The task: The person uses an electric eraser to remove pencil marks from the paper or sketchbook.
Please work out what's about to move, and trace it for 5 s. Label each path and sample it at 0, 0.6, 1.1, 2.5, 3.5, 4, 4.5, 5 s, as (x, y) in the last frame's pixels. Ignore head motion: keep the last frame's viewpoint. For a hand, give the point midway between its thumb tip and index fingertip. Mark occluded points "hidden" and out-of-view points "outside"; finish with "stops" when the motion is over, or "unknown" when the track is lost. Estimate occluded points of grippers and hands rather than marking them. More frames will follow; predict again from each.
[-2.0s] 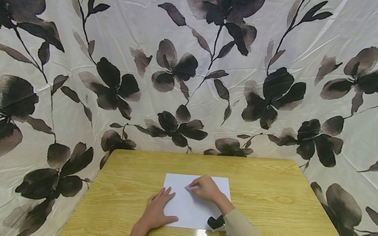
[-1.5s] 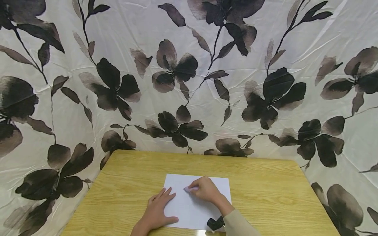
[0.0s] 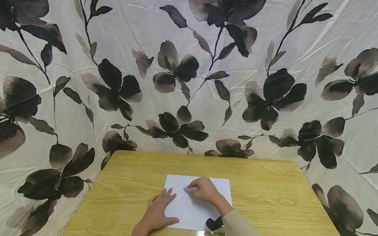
lavender electric eraser: (191, 189) (190, 189) (190, 189) (223, 188) (229, 200) (227, 201) stops
right hand: (184, 188) (183, 188) (182, 188) (214, 187) (220, 199) stops

